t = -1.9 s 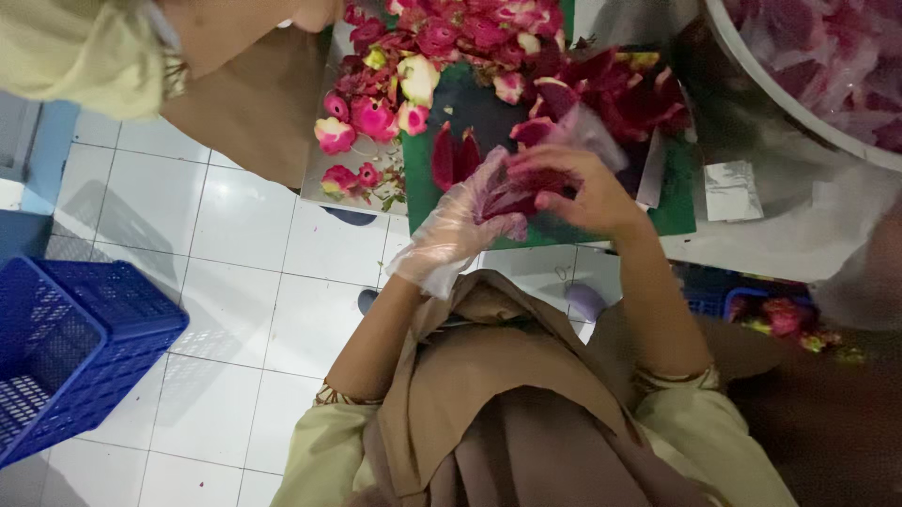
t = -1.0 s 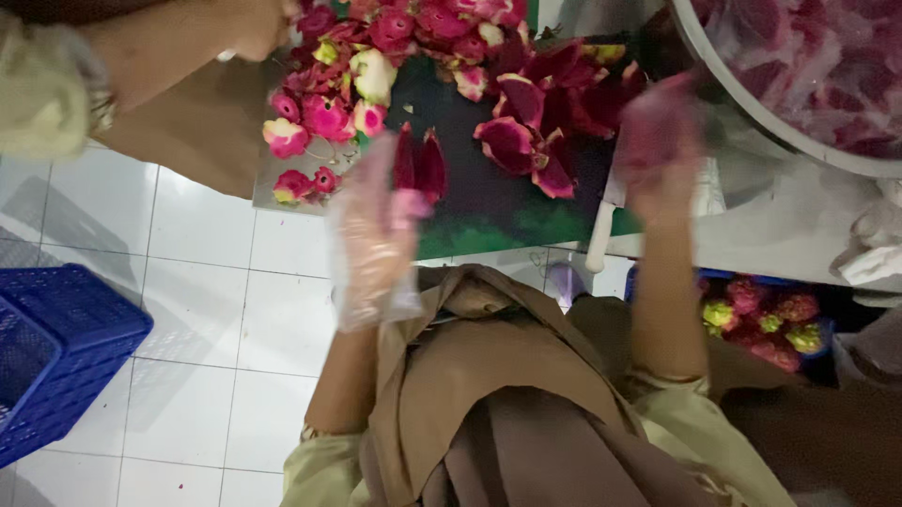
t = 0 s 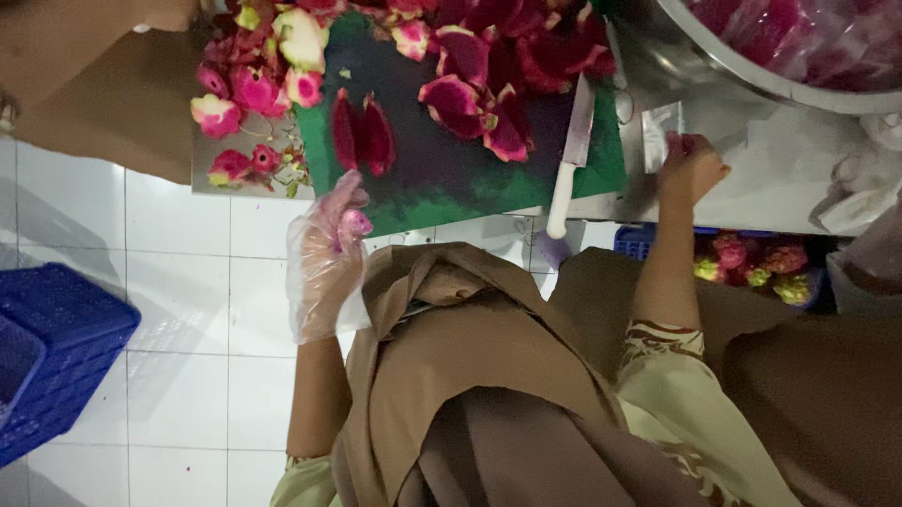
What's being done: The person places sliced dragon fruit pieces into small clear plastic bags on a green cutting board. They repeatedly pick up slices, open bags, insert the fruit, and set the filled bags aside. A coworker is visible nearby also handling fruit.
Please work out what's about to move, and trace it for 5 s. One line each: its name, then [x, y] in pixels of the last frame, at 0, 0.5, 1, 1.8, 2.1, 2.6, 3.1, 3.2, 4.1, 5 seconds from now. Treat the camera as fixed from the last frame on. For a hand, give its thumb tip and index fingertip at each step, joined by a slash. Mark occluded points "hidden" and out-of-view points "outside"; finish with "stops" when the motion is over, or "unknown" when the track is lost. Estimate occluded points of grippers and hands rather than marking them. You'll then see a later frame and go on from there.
small clear plastic bag: [665, 137] [683, 131] [761, 132] [487, 180] [483, 189] [440, 187] [421, 228] [416, 215] [314, 224] [395, 255]
left hand: [352, 214]/[356, 177] [326, 219]/[334, 188] [357, 219]/[354, 188] [451, 211]/[456, 197] [421, 213]/[423, 200] [429, 218]/[431, 214] [426, 232]/[410, 233] [407, 228]/[407, 230] [343, 252]/[329, 244] [376, 230]/[385, 225]
right hand: [670, 135]/[679, 144] [703, 126]/[721, 138] [770, 123]/[764, 132] [542, 168]/[543, 149] [510, 171]/[517, 156] [527, 158]/[498, 143] [440, 213]/[441, 202] [456, 201]/[457, 196] [663, 132]/[729, 124] [398, 225]/[404, 221]

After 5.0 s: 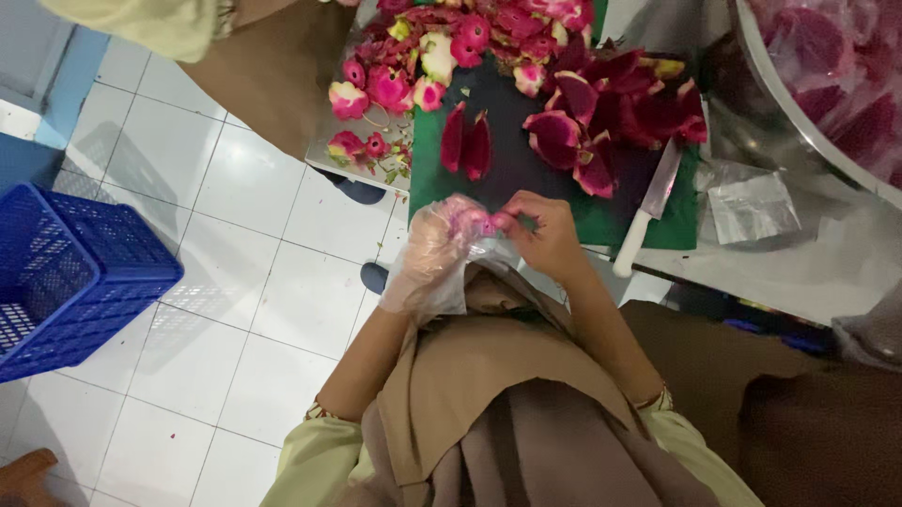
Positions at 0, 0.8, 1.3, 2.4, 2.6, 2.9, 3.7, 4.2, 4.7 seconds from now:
small clear plastic bag: [483, 246] [475, 263] [441, 232] [382, 186] [383, 188] [389, 191] [422, 183] [447, 178] [450, 174]
dragon fruit slice: [478, 146] [478, 146] [478, 146] [488, 150] [487, 154] [492, 161] [508, 175] [519, 172] [518, 186]
left hand: [472, 221]/[482, 218] [447, 267]/[459, 268] [422, 241]/[404, 249] [369, 213]/[376, 196] [370, 215]/[374, 199] [383, 222]/[385, 207] [423, 206]/[436, 184] [486, 199]/[479, 193] [482, 205]/[493, 169]
right hand: [496, 219]/[501, 218] [497, 232]/[495, 242] [454, 256]/[466, 246] [493, 119]/[500, 117] [493, 123]/[502, 117] [501, 127]/[500, 124] [546, 153]/[542, 148] [570, 163]/[567, 157] [551, 179]/[556, 175]

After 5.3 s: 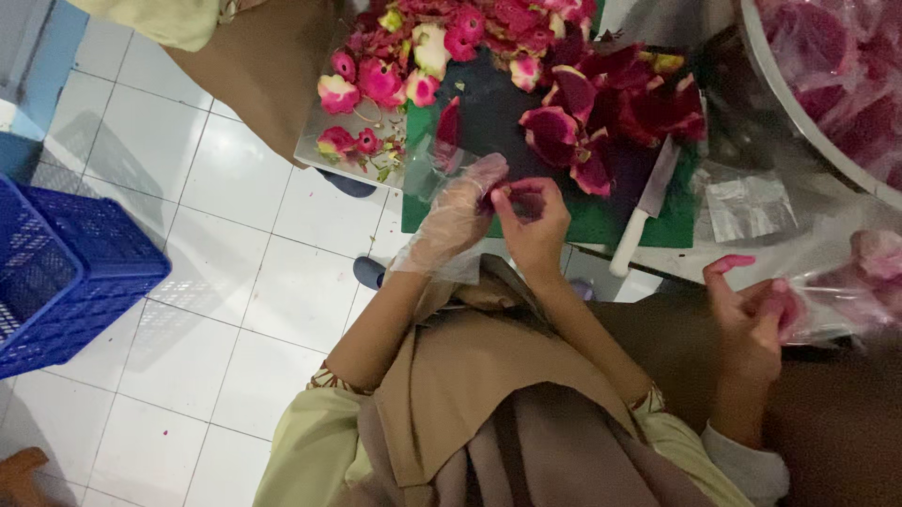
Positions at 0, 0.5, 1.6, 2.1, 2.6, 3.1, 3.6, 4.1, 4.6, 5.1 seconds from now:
small clear plastic bag: [444, 172] [446, 179] [514, 127] [508, 119] [539, 160] [558, 138] [553, 173] [868, 75] hidden hidden
dragon fruit slice: [496, 200] [489, 201] [506, 147] [499, 138] [532, 176] [549, 153] [567, 183] [876, 72] hidden hidden
left hand: [493, 198]/[501, 168] [488, 203]/[508, 178] [436, 112]/[419, 71] [521, 181]/[487, 109] [543, 205]/[541, 147] [536, 178]/[532, 125] [585, 184]/[573, 122] [493, 186]/[508, 159] [461, 195]/[472, 179] [483, 216]/[504, 198]
right hand: [495, 192]/[513, 187] [488, 200]/[500, 193] [520, 104]/[519, 78] [527, 115]/[509, 96] [559, 91]/[575, 77] [579, 152]/[580, 112] [588, 158]/[560, 150] [846, 67]/outside [721, 236]/[733, 227] [744, 240]/[767, 243]

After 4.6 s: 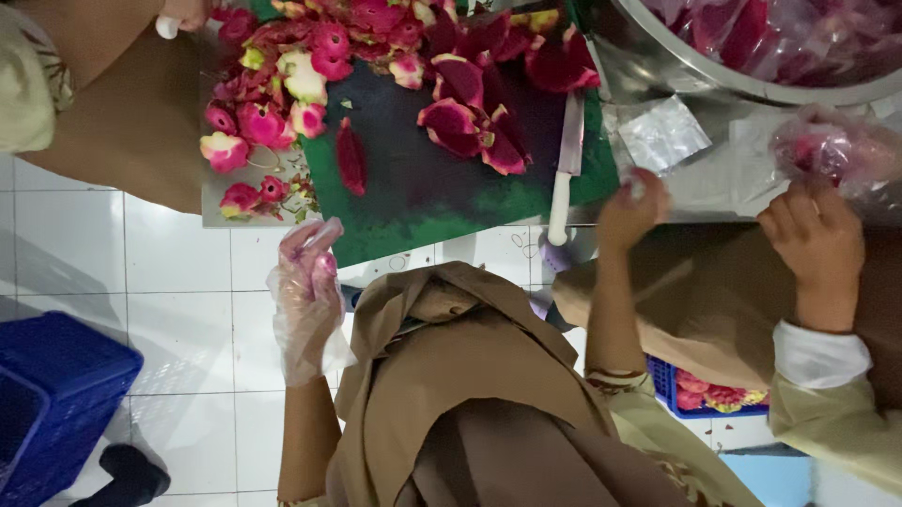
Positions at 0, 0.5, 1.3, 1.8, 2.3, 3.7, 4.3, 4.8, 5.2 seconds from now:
dragon fruit slice: [351, 156] [351, 156] [351, 156] [351, 156] [351, 156] [351, 156] [360, 155] [358, 174] [369, 179]
small clear plastic bag: hidden [660, 159] [411, 253] [419, 252] [423, 255] [353, 270] [265, 288] [276, 282] [299, 276]
left hand: [329, 253]/[338, 230] [362, 262]/[375, 239] [413, 286]/[375, 243] [378, 270]/[381, 273] [355, 276]/[356, 277] [346, 275]/[344, 278] [264, 314]/[257, 285] [271, 298]/[265, 278] [304, 287]/[294, 263]
right hand: [627, 182]/[635, 170] [658, 173]/[680, 170] [440, 242]/[435, 235] [445, 213]/[445, 216] [461, 216]/[451, 211] [381, 259]/[375, 252] [339, 126]/[346, 118] [353, 151]/[349, 138] [377, 158]/[379, 149]

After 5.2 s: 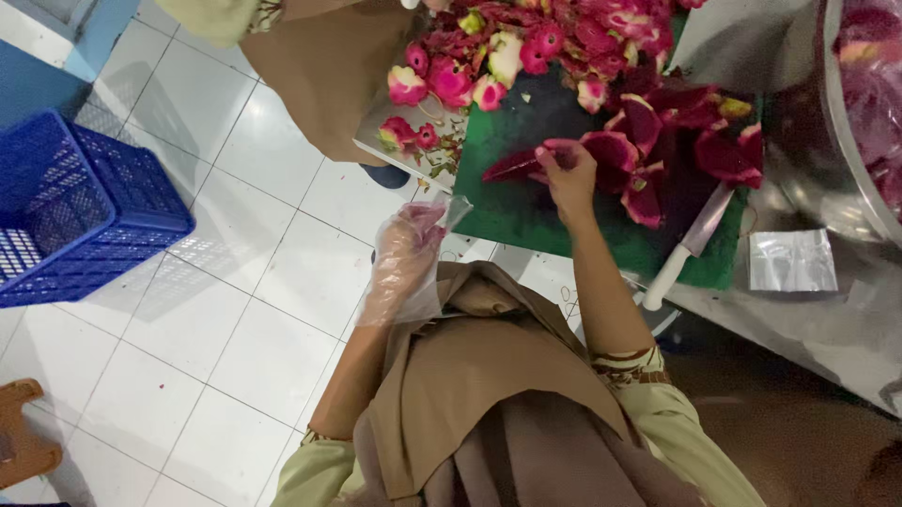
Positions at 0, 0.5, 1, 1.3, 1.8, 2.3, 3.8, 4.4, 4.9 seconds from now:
dragon fruit slice: [516, 166] [546, 193] [549, 204] [547, 203] [556, 195] [563, 212] [573, 195] [610, 209] [805, 195]
small clear plastic bag: [440, 218] [471, 202] [482, 206] [508, 206] [536, 194] [551, 196] [612, 156] [586, 210] [794, 194]
left hand: [439, 230]/[441, 205] [493, 209]/[500, 185] [521, 218]/[542, 185] [541, 219]/[550, 189] [533, 200]/[553, 166] [550, 193]/[568, 160] [584, 239]/[574, 215] [618, 223]/[616, 212] [515, 178]/[527, 165]
right hand: [541, 151]/[545, 145] [590, 180]/[590, 174] [557, 203]/[572, 195] [546, 206]/[559, 190] [576, 207]/[587, 180] [588, 197]/[600, 174] [731, 115]/[751, 91] [617, 229]/[595, 196] [802, 189]/[796, 193]

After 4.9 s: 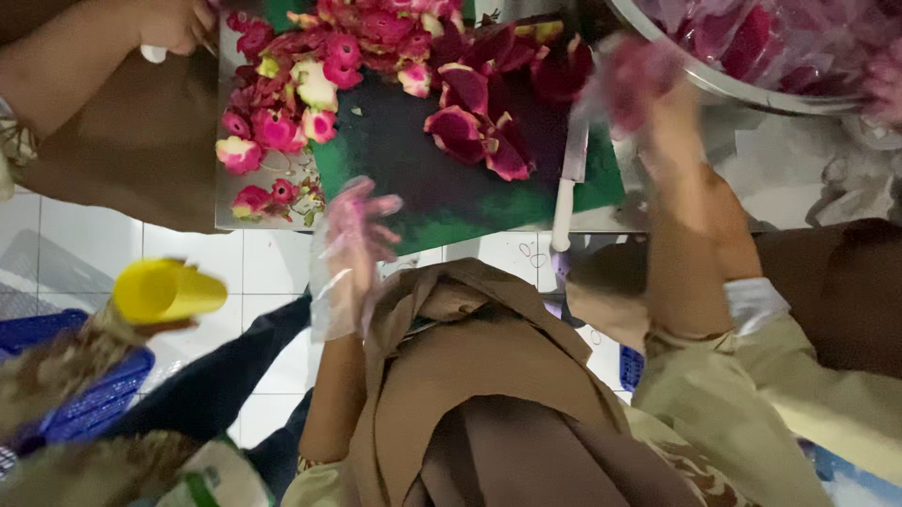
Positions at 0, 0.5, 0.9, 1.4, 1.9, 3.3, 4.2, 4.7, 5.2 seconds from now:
small clear plastic bag: hidden hidden [669, 161] [667, 166] [683, 155] [474, 197] [474, 185] [396, 173] [420, 192]
left hand: [351, 201]/[368, 178] [343, 205]/[366, 195] [368, 213]/[387, 206] [353, 229]/[370, 218] [367, 225]/[382, 217] [411, 209]/[409, 207] [435, 222]/[443, 220] [402, 223]/[401, 217] [366, 215]/[368, 221]
right hand: [629, 78]/[633, 82] [700, 73]/[729, 56] [653, 174]/[654, 160] [680, 160]/[682, 162] [700, 149]/[710, 148] [495, 167]/[455, 186] [513, 157]/[449, 183] [465, 200]/[446, 191] [461, 192]/[460, 189]

